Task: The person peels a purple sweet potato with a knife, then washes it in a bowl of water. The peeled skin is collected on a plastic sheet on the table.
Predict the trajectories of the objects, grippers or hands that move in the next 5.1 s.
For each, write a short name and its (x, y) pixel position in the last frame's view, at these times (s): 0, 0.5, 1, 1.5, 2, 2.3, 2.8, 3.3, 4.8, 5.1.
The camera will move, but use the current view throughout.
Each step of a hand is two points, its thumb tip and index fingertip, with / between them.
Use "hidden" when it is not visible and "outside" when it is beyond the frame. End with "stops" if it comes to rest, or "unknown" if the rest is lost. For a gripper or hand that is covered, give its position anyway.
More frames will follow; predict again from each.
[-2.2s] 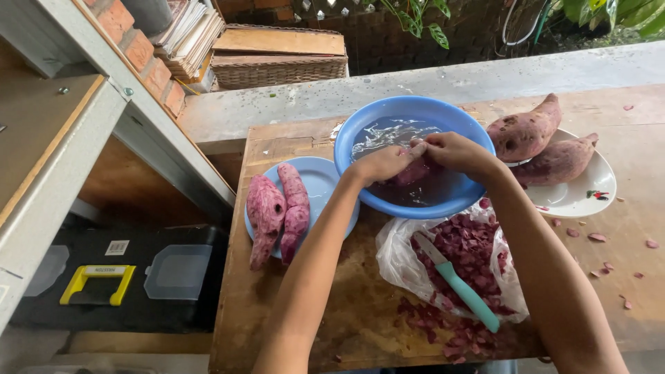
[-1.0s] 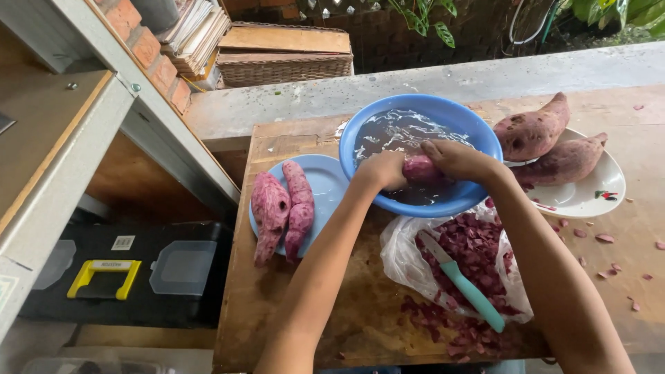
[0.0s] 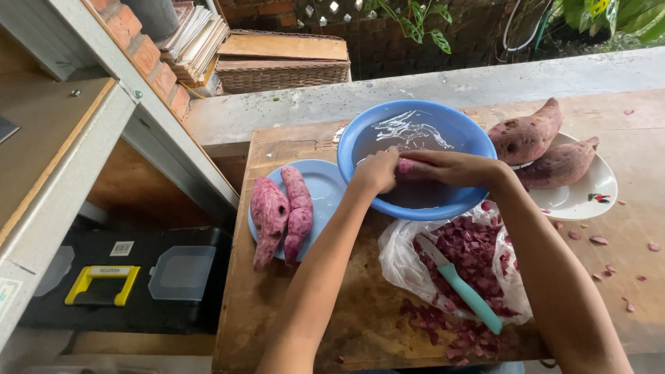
peeled purple sweet potato: (409, 166) (419, 168) (417, 167) (417, 153) (423, 158) (416, 167) (420, 174) (420, 163) (413, 156) (410, 157)
left hand: (387, 177)/(393, 158) (418, 183)/(407, 163) (416, 187)/(413, 156) (423, 173)/(406, 151) (436, 181)/(413, 151) (413, 184)/(407, 164) (421, 195)/(422, 171) (423, 190)/(421, 157) (406, 180)/(404, 166) (417, 183)/(410, 168)
right hand: (405, 164)/(397, 159) (433, 157)/(432, 159) (420, 139)/(427, 170) (419, 139)/(424, 135) (435, 126)/(430, 140) (414, 148)/(425, 167) (422, 162)/(425, 170) (407, 166)/(419, 170) (416, 176)/(419, 161) (419, 172)/(410, 147)

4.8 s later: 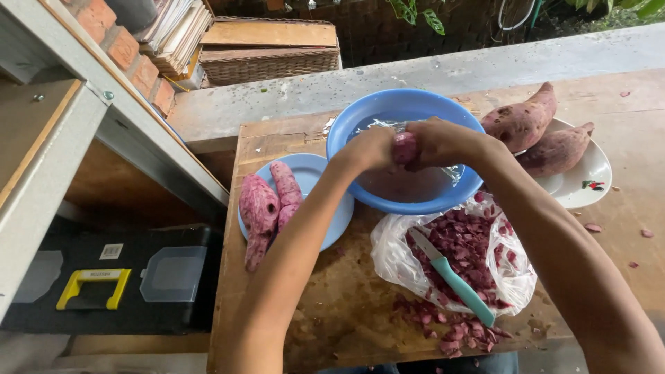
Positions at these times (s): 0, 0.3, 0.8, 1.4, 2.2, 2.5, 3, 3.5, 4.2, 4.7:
peeled purple sweet potato: (404, 146) (401, 147) (426, 143) (412, 145) (416, 141) (405, 121) (409, 112) (413, 139) (385, 150) (413, 164)
left hand: (397, 172)/(395, 157) (408, 175)/(401, 159) (393, 138)/(407, 125) (401, 169)/(394, 145) (386, 145)/(404, 128) (390, 143)/(390, 127) (384, 137)/(395, 111) (398, 120)/(408, 120) (393, 171)/(378, 170) (384, 171)/(401, 153)
right hand: (407, 167)/(410, 152) (410, 163)/(400, 137) (411, 158)/(418, 164) (429, 164)/(412, 136) (414, 170)/(404, 153) (407, 137)/(417, 113) (416, 129)/(434, 119) (407, 169)/(407, 157) (395, 175)/(396, 144) (382, 170)/(400, 178)

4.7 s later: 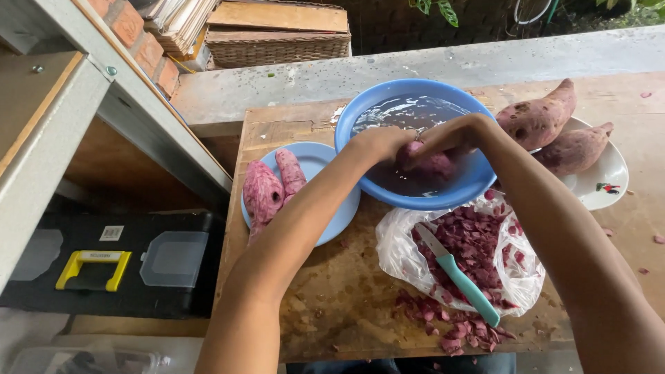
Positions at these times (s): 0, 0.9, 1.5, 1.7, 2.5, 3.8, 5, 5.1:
peeled purple sweet potato: (423, 158) (397, 126) (442, 129) (451, 130) (454, 90) (467, 62) (415, 143) (407, 144)
left hand: (392, 164)/(411, 146) (411, 149)/(399, 149) (418, 103)/(423, 105) (425, 99)/(424, 104) (472, 138)/(425, 63) (420, 114)/(422, 129) (444, 135)/(420, 143) (434, 129)/(410, 137)
right hand: (392, 163)/(409, 172) (407, 130)/(413, 110) (413, 145)/(423, 140) (420, 140)/(418, 133) (458, 56)/(459, 60) (455, 39)/(479, 24) (439, 115)/(443, 132) (437, 118)/(446, 130)

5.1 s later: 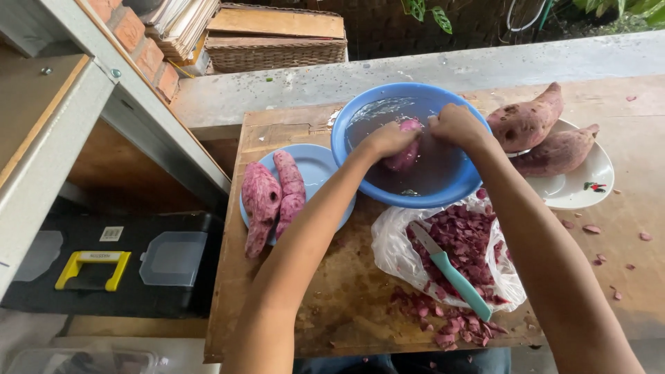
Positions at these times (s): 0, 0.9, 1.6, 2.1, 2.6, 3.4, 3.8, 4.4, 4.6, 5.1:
peeled purple sweet potato: (403, 144) (423, 102) (423, 88) (426, 87) (438, 108) (413, 151) (411, 149) (415, 147) (409, 148) (413, 143)
left hand: (429, 129)/(407, 138) (445, 122)/(420, 105) (391, 81)/(412, 86) (402, 72)/(427, 80) (448, 95)/(427, 92) (393, 158)/(403, 145) (392, 157)/(397, 147) (414, 166)/(396, 130) (410, 165)/(393, 131) (417, 162)/(398, 140)
right hand: (433, 119)/(442, 132) (410, 85)/(417, 101) (447, 65)/(443, 45) (462, 60)/(441, 60) (433, 68)/(431, 81) (407, 128)/(420, 151) (415, 132)/(417, 147) (426, 132)/(427, 128) (413, 143)/(411, 136) (424, 123)/(425, 126)

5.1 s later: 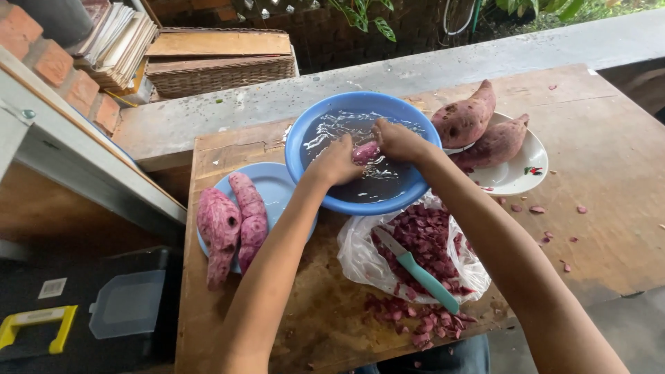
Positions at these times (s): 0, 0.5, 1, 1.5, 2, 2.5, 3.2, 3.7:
left hand: (370, 170)/(349, 151) (351, 172)/(350, 165) (373, 168)/(357, 147) (370, 166)/(346, 151) (375, 160)/(343, 148) (348, 169)/(348, 145) (378, 172)/(349, 149) (373, 179)/(365, 153)
right hand: (373, 132)/(375, 134) (370, 133)/(374, 138) (367, 124)/(377, 146) (351, 143)/(360, 151) (351, 137)/(348, 136) (363, 134)/(365, 142) (359, 132)/(364, 148) (371, 119)/(369, 138)

